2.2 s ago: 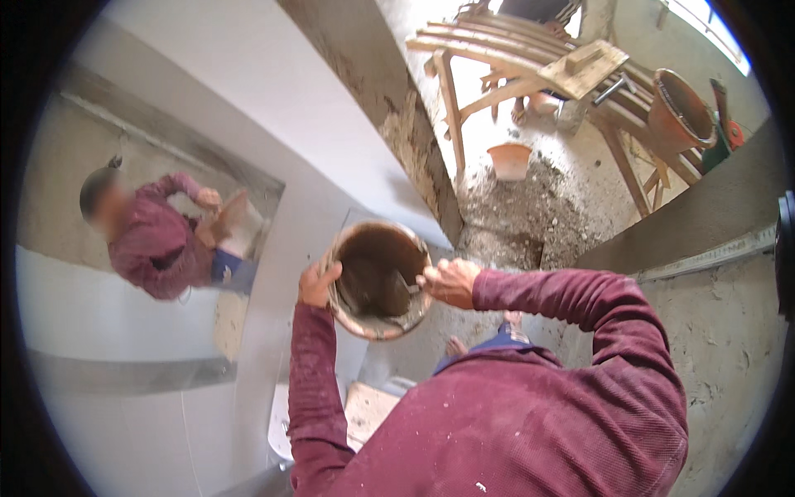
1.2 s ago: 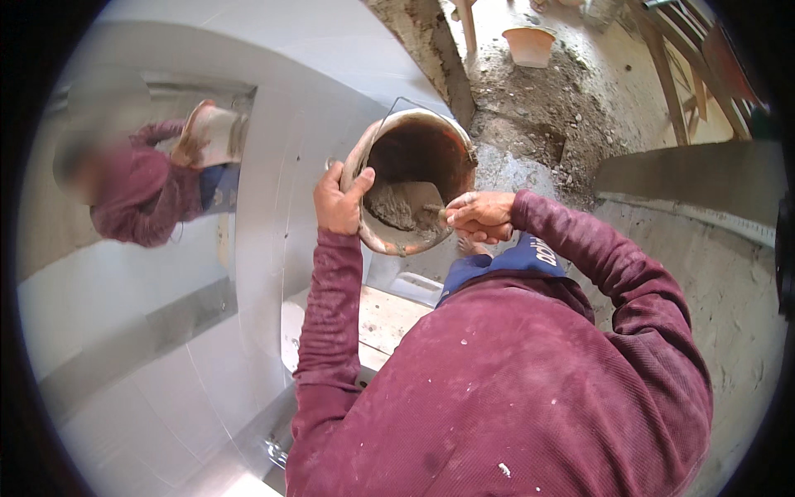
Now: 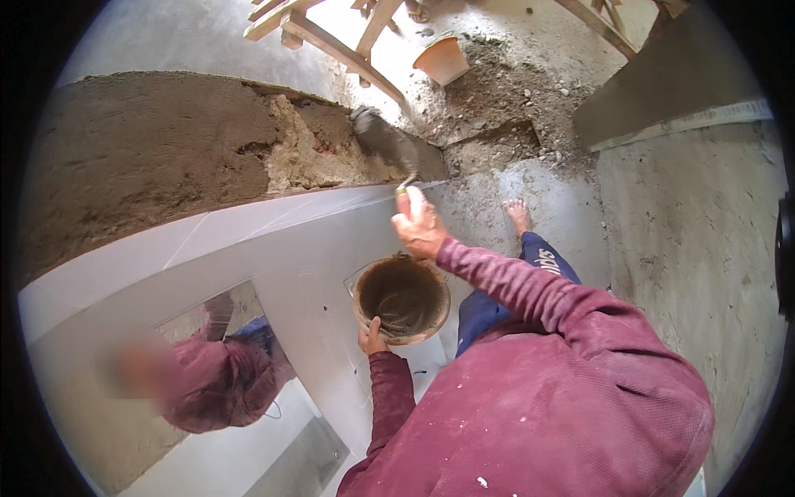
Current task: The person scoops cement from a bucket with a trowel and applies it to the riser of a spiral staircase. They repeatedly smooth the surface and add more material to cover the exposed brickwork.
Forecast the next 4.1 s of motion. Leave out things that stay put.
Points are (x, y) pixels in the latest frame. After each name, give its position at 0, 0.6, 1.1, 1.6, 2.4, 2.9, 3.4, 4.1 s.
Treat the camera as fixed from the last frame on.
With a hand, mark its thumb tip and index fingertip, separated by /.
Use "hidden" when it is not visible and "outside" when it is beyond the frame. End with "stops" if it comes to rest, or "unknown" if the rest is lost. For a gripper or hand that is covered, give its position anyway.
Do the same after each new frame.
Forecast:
cement-stained orange bucket with wire handle: (401, 299) (392, 298) (391, 295) (394, 291) (412, 331) (410, 310) (415, 314) (415, 293)
steel trowel with orange handle: (404, 165) (384, 163) (338, 149) (350, 199) (380, 165) (409, 179) (346, 230) (393, 254)
left hand: (377, 320)/(367, 313) (367, 324)/(359, 317) (368, 321)/(362, 316) (370, 312)/(362, 307) (391, 360)/(382, 357) (392, 348)/(383, 345) (394, 342)/(390, 339) (394, 326)/(391, 326)
right hand: (405, 211)/(406, 198) (398, 156)/(384, 181) (360, 145)/(345, 180) (389, 181)/(382, 229) (393, 171)/(393, 189) (426, 180)/(418, 200) (383, 236)/(387, 261) (422, 245)/(432, 272)

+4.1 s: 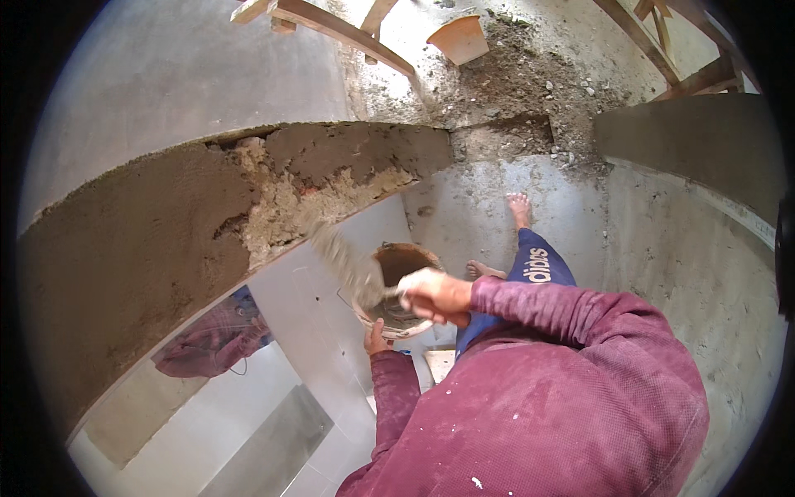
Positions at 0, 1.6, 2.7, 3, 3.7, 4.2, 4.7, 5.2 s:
cement-stained orange bucket with wire handle: (400, 290) (408, 325) (416, 326) (426, 321) (469, 325) (414, 271) (385, 315) (390, 320)
steel trowel with orange handle: (371, 287) (396, 329) (420, 326) (448, 298) (493, 323) (481, 308) (406, 222) (345, 188)
left hand: (377, 321)/(375, 317) (360, 342)/(348, 326) (373, 348)/(356, 336) (385, 335)/(370, 326) (436, 339)/(424, 332) (369, 305)/(361, 292) (357, 332)/(348, 322) (364, 337)/(357, 327)
right hand: (398, 282)/(407, 305) (445, 328)/(426, 314) (476, 313)/(445, 303) (501, 296)/(483, 280) (528, 308)/(530, 316) (538, 330)/(514, 320) (372, 288)/(379, 250) (374, 184)/(356, 210)

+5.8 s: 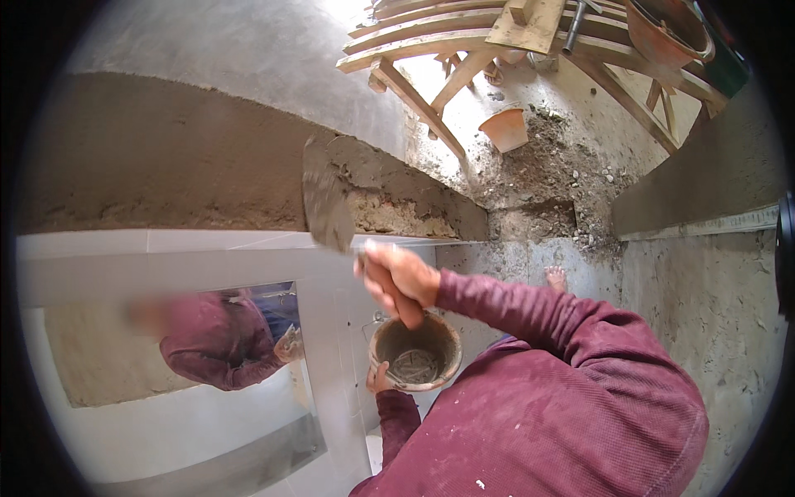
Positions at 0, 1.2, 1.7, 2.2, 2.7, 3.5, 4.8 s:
cement-stained orange bucket with wire handle: (415, 352) (417, 353) (429, 379) (423, 374) (432, 370) (433, 343) (401, 362)
steel trowel with orange handle: (340, 237) (363, 234) (374, 239) (352, 226) (417, 220) (445, 233) (428, 337)
left hand: (386, 365)/(380, 355) (392, 376)/(390, 376) (406, 402)/(404, 400) (398, 396)/(397, 395) (404, 398)/(402, 395) (403, 369)/(401, 367) (369, 364)/(359, 347)
right hand: (370, 247)/(361, 276) (399, 239)/(401, 274) (388, 249)/(388, 267) (368, 232)/(364, 262) (431, 223)/(432, 244) (461, 231)/(454, 255) (463, 357)/(451, 338)

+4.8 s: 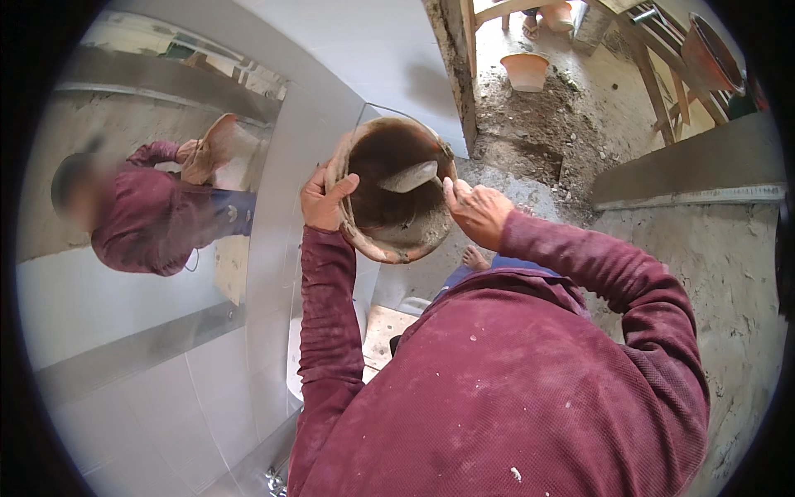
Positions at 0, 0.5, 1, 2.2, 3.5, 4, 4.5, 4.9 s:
cement-stained orange bucket with wire handle: (393, 189) (449, 193) (441, 185) (517, 172) outside hidden hidden hidden
steel trowel with orange handle: (430, 174) (465, 218) (556, 141) (439, 50) (582, 120) (452, 51) (469, 66) (432, 6)
left hand: (354, 179)/(347, 159) (421, 180)/(416, 172) (412, 192)/(404, 188) (480, 175)/(478, 176) outside outside outside outside
right hand: (463, 208)/(455, 183) (485, 241)/(497, 237) (566, 179)/(552, 167) (462, 61)/(438, 79) (594, 129)/(583, 135) (471, 55)/(455, 70) (473, 71)/(465, 81) (456, 16)/(439, 35)

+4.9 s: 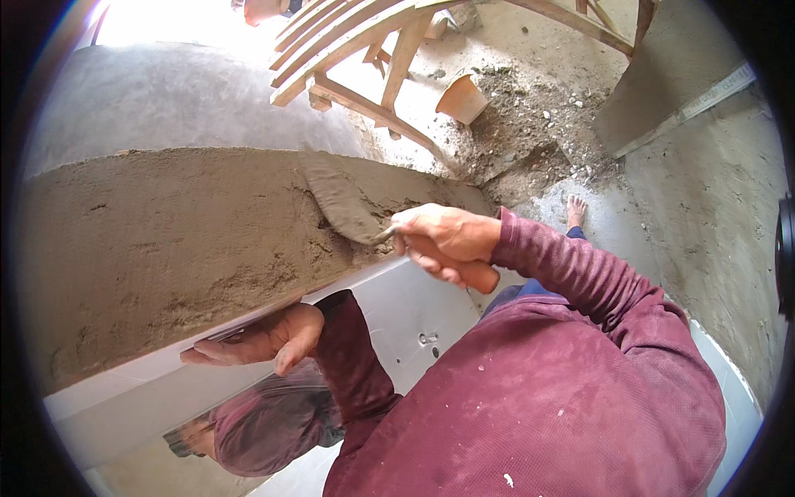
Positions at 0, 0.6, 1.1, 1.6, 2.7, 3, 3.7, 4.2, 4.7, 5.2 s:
steel trowel with orange handle: (371, 232) (353, 244) (446, 212) (420, 224) (436, 236) (460, 277) (447, 266) (464, 276) (467, 250) (448, 211)
right hand: (402, 223)/(407, 255) (393, 234)/(404, 259) (459, 217)/(460, 228) (444, 218)/(444, 243) (418, 281)/(432, 264) (452, 328)/(459, 301) (471, 260)/(464, 286) (489, 267)/(485, 289) (504, 248)/(498, 273) (469, 210)/(472, 226)

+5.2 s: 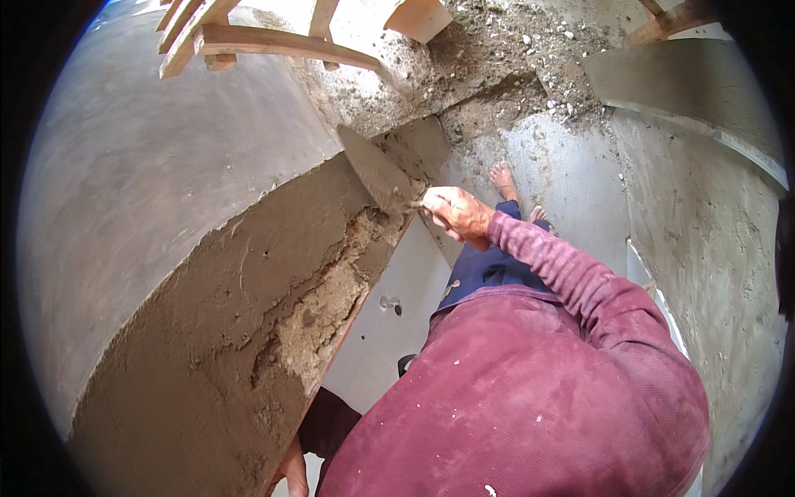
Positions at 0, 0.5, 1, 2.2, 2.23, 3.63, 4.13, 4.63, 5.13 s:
steel trowel with orange handle: (402, 199) (360, 277) (333, 359) (341, 408) (337, 385) (379, 220) (363, 252) (400, 105) (321, 137)
right hand: (429, 200)/(433, 216) (390, 266)/(394, 293) (380, 359)/(393, 376) (406, 394)/(412, 376) (395, 375)/(405, 361) (406, 227)/(411, 227) (405, 265)/(402, 270) (464, 136)/(453, 116) (436, 181)/(399, 145)

